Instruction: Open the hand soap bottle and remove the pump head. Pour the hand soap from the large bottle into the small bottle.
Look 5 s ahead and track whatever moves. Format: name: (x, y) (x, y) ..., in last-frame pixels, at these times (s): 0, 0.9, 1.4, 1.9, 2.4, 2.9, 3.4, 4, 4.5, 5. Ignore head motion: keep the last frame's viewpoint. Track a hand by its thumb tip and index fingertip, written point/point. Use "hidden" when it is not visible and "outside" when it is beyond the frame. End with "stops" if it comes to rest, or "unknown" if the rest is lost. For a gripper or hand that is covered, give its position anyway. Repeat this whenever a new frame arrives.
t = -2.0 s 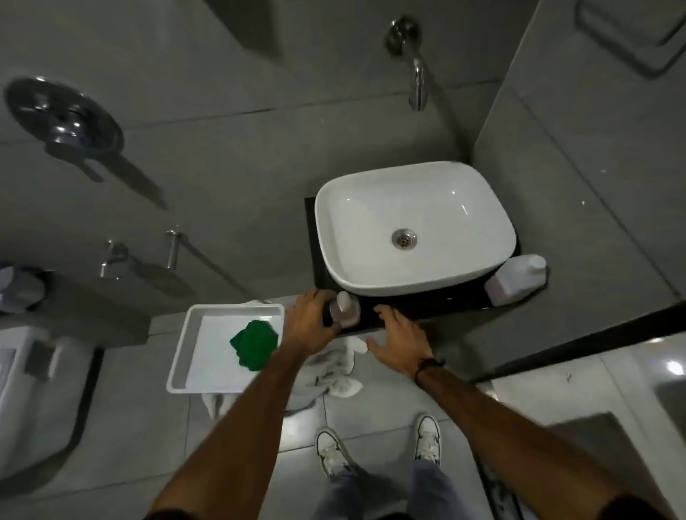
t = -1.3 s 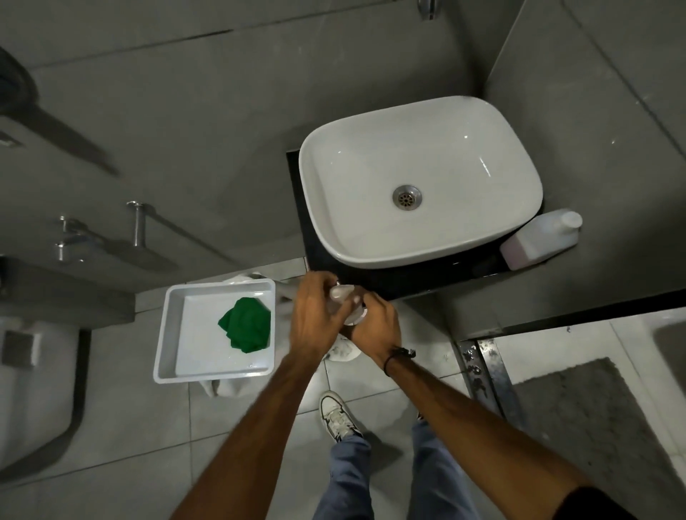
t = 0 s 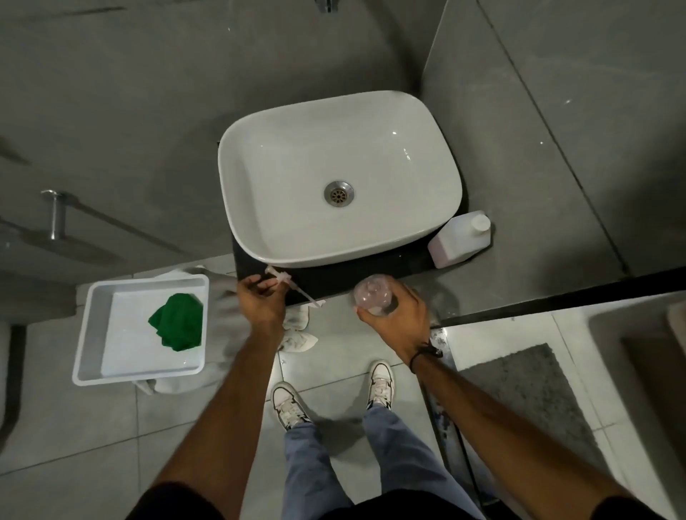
small clear soap bottle: (373, 295) (371, 281) (372, 273) (374, 272) (374, 272) (374, 272) (374, 272) (374, 272) (374, 272) (380, 275)
large white soap bottle: (460, 239) (460, 239) (460, 239) (463, 236) (454, 285) (441, 294) (428, 308) (410, 316) (415, 304) (431, 282)
white bottle cap: (481, 223) (481, 223) (481, 223) (479, 222) (467, 250) (453, 284) (379, 286) (312, 288) stops
left hand: (286, 284)/(263, 278) (290, 292)/(262, 297) (320, 308)/(304, 299) (442, 258)/(434, 244) (476, 289)/(436, 274) (467, 297)/(440, 267) (426, 307)/(417, 292) (312, 292)/(303, 287) (369, 307)/(351, 281) (394, 285)/(366, 270)
right hand: (357, 310)/(378, 281) (352, 295)/(375, 269) (350, 292)/(387, 258) (444, 252)/(477, 238) (438, 308)/(459, 287) (430, 316)/(451, 293) (419, 333)/(437, 303) (409, 341)/(423, 312) (413, 332)/(428, 302) (431, 309)/(441, 275)

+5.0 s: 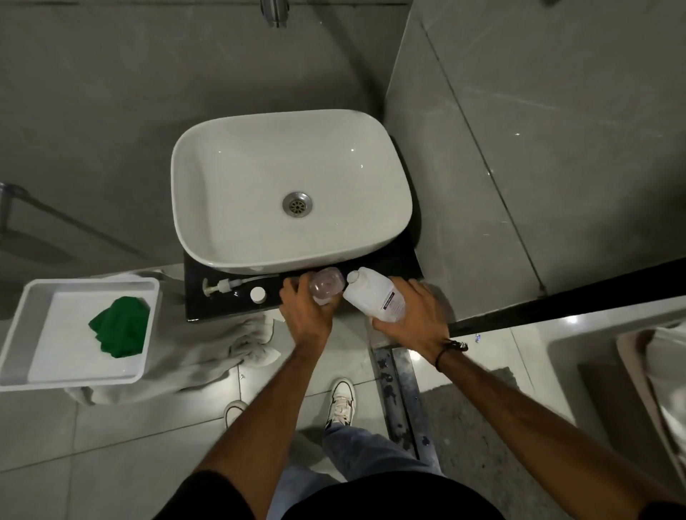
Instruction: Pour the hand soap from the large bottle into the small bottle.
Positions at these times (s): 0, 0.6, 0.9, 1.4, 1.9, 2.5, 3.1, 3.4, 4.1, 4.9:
small clear soap bottle: (326, 285) (308, 295) (305, 297) (306, 295) (310, 294) (313, 294) (316, 297) (318, 297) (316, 288) (319, 281)
large white soap bottle: (375, 295) (358, 291) (355, 288) (355, 285) (360, 288) (365, 287) (367, 289) (369, 290) (377, 285) (380, 299)
left hand: (342, 297)/(316, 281) (323, 307)/(300, 280) (319, 313)/(296, 284) (319, 311)/(296, 282) (328, 306)/(303, 281) (327, 311)/(303, 283) (326, 314)/(306, 285) (328, 315)/(309, 286) (335, 299)/(303, 282) (307, 323)/(288, 297)
right hand: (374, 321)/(386, 288) (371, 315)/(369, 277) (372, 308)/(364, 270) (373, 304)/(363, 264) (372, 313)/(369, 272) (379, 308)/(374, 270) (382, 308)/(375, 269) (382, 309)/(375, 269) (368, 313)/(388, 281) (367, 323)/(387, 294)

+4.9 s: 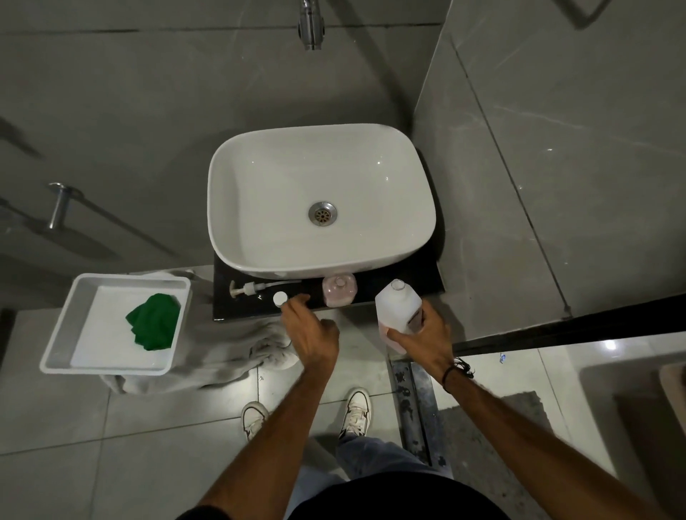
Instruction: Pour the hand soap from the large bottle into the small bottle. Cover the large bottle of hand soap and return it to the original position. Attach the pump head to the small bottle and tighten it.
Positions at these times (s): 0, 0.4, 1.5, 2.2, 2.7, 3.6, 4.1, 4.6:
small clear soap bottle: (340, 289) (340, 289) (340, 289) (340, 289) (340, 289) (340, 289) (337, 294) (327, 305)
pump head with tube: (250, 288) (250, 288) (250, 288) (250, 288) (258, 287) (254, 314) (280, 292) (310, 299)
large white soap bottle: (399, 311) (384, 319) (370, 352) (373, 357) (430, 293) (426, 271) stops
white bottle cap: (280, 298) (282, 301) (349, 343) (358, 347) (447, 284) (442, 256) stops
left hand: (326, 330)/(309, 303) (285, 320)/(291, 302) (357, 349)/(348, 321) (360, 339)/(353, 333) (250, 314)/(257, 293) (259, 329)/(252, 311) (286, 292)/(277, 284) (320, 303)/(316, 293)
right hand: (385, 334)/(407, 306) (374, 345)/(394, 314) (368, 379)/(376, 338) (369, 381)/(376, 343) (403, 301)/(441, 295) (339, 321)/(374, 293) (323, 313)/(343, 284) (313, 332)/(330, 288)

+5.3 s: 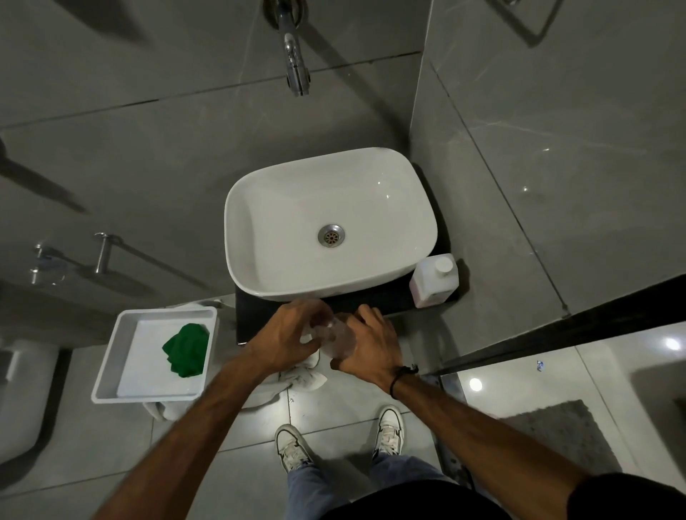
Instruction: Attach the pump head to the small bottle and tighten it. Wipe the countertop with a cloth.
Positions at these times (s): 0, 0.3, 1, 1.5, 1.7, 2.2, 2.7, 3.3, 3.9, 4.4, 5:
small clear soap bottle: (338, 338) (338, 340) (336, 347) (325, 350) (317, 350) (286, 352) (268, 347) (260, 319) stops
pump head with tube: (318, 332) (317, 337) (315, 344) (301, 347) (287, 348) (249, 349) (240, 336) (248, 311) stops
large white soap bottle: (433, 281) (433, 281) (433, 281) (433, 281) (433, 281) (433, 281) (433, 281) (433, 281) (433, 281) (433, 281) (405, 302)
white bottle cap: (444, 265) (444, 265) (444, 265) (444, 265) (444, 265) (444, 265) (444, 265) (444, 265) (444, 265) (444, 265) (407, 293)
left hand: (328, 340)/(332, 319) (324, 340)/(319, 336) (323, 339)/(322, 332) (307, 347)/(306, 339) (301, 354)/(301, 332) (253, 346)/(261, 338) (230, 348)/(238, 322) (242, 326)/(242, 306) (248, 320)/(240, 295) (250, 337)/(237, 305) (260, 343)/(233, 340)
right hand: (330, 364)/(340, 323) (328, 370)/(337, 323) (330, 374)/(337, 331) (321, 378)/(324, 337) (311, 381)/(317, 337) (280, 382)/(291, 341) (249, 370)/(267, 333) (250, 336)/(268, 313) (260, 328)/(267, 319) (379, 332)/(414, 320) (387, 322)/(412, 296)

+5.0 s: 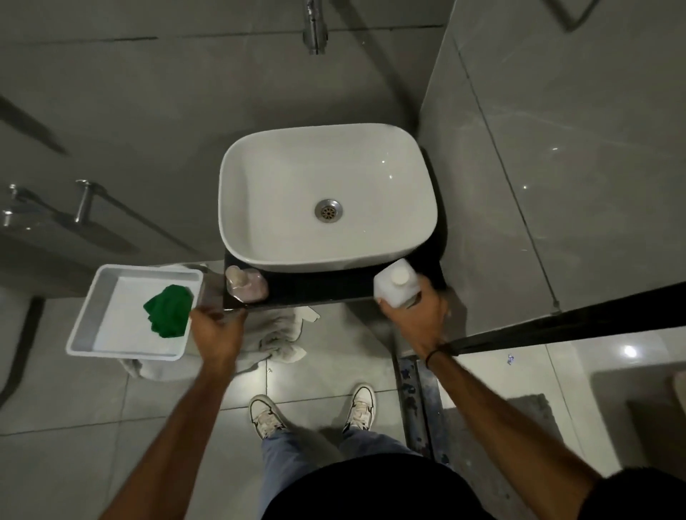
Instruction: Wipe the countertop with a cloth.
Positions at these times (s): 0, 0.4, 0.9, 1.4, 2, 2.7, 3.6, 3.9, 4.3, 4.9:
small clear soap bottle: (249, 286) (249, 286) (249, 286) (249, 286) (249, 286) (249, 286) (251, 287) (230, 291) (162, 295) (168, 292)
pump head with tube: (236, 277) (236, 277) (236, 277) (236, 277) (236, 277) (236, 277) (232, 280) (210, 288) (141, 295) (147, 289)
large white soap bottle: (397, 285) (273, 335) (127, 326) (98, 323) stops
white bottle cap: (401, 277) (252, 335) (86, 325) (66, 319) stops
green cloth: (169, 310) (169, 310) (169, 310) (169, 310) (169, 310) (216, 347) (424, 272) (395, 282) (304, 293) (250, 290)
left hand: (247, 311)/(220, 305) (289, 351)/(260, 329) (132, 326)/(94, 325) (104, 327)/(73, 321) (177, 311)/(154, 318) (197, 351)/(199, 349) (255, 304)/(244, 281) (237, 307)/(224, 279) (176, 314)/(158, 286) (179, 310)/(164, 280)
right hand: (378, 303)/(405, 280) (265, 366)/(273, 319) (247, 342)/(284, 285) (254, 344)/(288, 291) (268, 344)/(294, 295) (204, 332)/(214, 338) (410, 292)/(419, 270) (377, 299)/(382, 272) (279, 310)/(285, 281) (250, 320)/(231, 297)

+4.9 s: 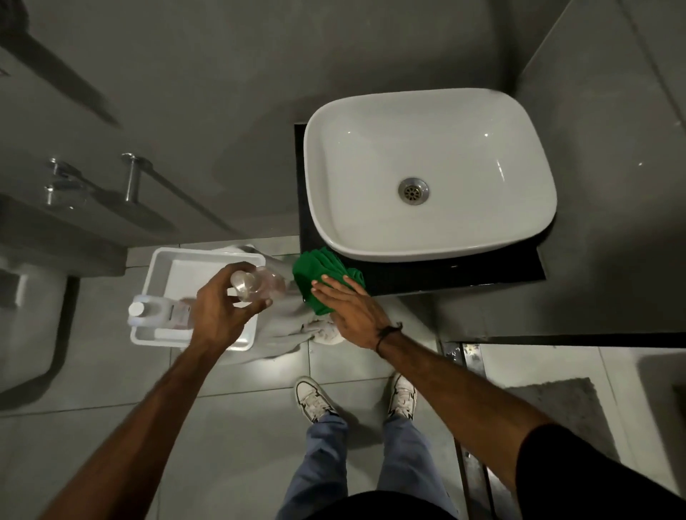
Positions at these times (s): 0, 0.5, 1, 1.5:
small clear soap bottle: (263, 285) (330, 278) (329, 277) (324, 279)
pump head with tube: (242, 283) (315, 272) (316, 270) (319, 267)
green cloth: (325, 278) (482, 273) (515, 267) (360, 334)
left hand: (272, 305)/(255, 272) (329, 298)/(321, 266) (328, 297)/(321, 263) (352, 337)/(339, 323)
right hand: (337, 313)/(315, 288) (491, 298)/(476, 268) (510, 292)/(508, 265) (374, 326)/(359, 320)

